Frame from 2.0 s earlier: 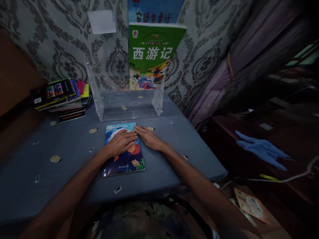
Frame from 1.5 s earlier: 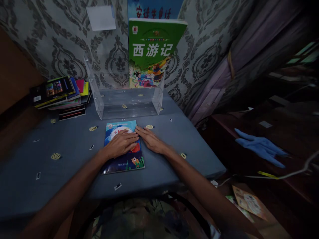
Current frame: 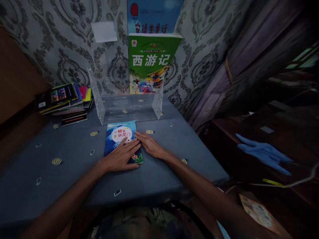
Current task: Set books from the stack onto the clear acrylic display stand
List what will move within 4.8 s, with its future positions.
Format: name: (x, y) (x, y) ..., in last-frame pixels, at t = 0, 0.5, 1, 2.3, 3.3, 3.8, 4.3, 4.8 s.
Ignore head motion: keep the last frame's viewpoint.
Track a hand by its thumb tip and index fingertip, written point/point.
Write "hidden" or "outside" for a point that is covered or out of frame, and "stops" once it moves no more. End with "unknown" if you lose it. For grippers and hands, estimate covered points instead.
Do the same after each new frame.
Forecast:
left hand: (139, 167)/(142, 145) (139, 166)/(142, 150) (137, 169)/(142, 161) (110, 179)/(115, 172) (108, 179)/(115, 172) (109, 147)/(108, 140) unknown
right hand: (142, 143)/(132, 135) (143, 148)/(133, 139) (147, 159)/(135, 150) (129, 180)/(118, 169) (114, 133)/(113, 127) (131, 136)/(129, 129) (131, 137)/(131, 128) (131, 132)/(135, 123)

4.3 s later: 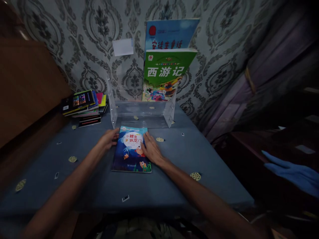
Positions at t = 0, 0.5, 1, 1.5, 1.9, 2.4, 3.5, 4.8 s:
blue picture book with a red carp cover: (132, 149) (134, 148) (134, 130) (127, 156) (131, 164) stops
right hand: (140, 143)/(140, 134) (141, 138)/(145, 130) (145, 119)/(141, 123) (143, 159)/(135, 149) (151, 167)/(142, 159) (144, 165)/(136, 159) (130, 152)/(128, 142) (147, 142)/(142, 136)

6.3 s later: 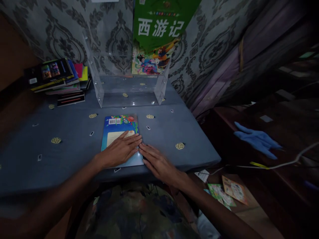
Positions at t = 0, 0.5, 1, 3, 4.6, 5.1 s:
blue picture book with a red carp cover: (121, 141) (121, 142) (120, 142) (126, 143) (160, 13) (162, 1)
left hand: (138, 150)/(144, 142) (140, 171)/(146, 158) (130, 178)/(136, 162) (104, 141)/(99, 125) (145, 1)/(136, 10) outside
right hand: (143, 161)/(135, 148) (150, 179)/(138, 167) (151, 178)/(139, 169) (160, 146)/(145, 136) unknown

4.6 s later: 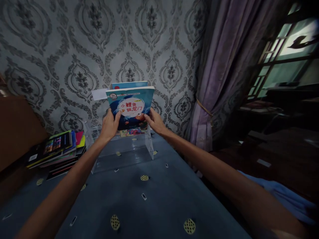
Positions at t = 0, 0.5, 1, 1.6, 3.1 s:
blue picture book with a red carp cover: (131, 109) (131, 104) (133, 110) (131, 117) (133, 117)
left hand: (119, 109)/(116, 109) (117, 98)/(116, 103) (122, 107)/(118, 106) (120, 111)/(116, 108) (118, 115)/(117, 113)

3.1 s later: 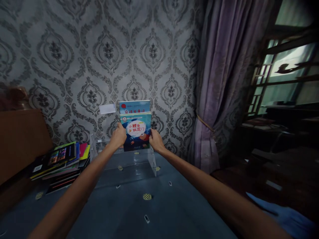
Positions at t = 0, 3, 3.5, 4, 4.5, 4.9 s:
right hand: (150, 136)/(146, 130) (150, 133)/(149, 125) (146, 155)/(143, 146) (125, 197)/(118, 188) (123, 203)/(117, 201) (123, 204)/(118, 202)

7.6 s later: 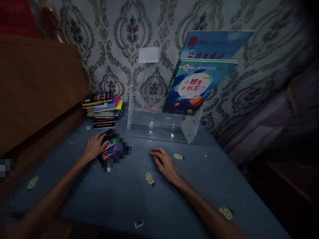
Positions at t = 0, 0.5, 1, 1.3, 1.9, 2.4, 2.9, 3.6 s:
black book with colorful pictures and a barcode: (112, 149) (144, 172) (160, 177) (161, 177) (161, 174) (159, 175) stops
left hand: (106, 142)/(106, 136) (140, 158)/(140, 148) (136, 145)/(141, 141) (138, 149)/(143, 144) (138, 149)/(143, 144) (140, 151)/(144, 147) (148, 157)/(150, 152) (163, 162)/(166, 154)
right hand: (155, 157)/(149, 155) (161, 153)/(156, 149) (159, 159)/(152, 154) (146, 163)/(140, 158) (142, 160)/(138, 152) (162, 157)/(157, 150) (168, 150)/(162, 145) (169, 148)/(162, 144)

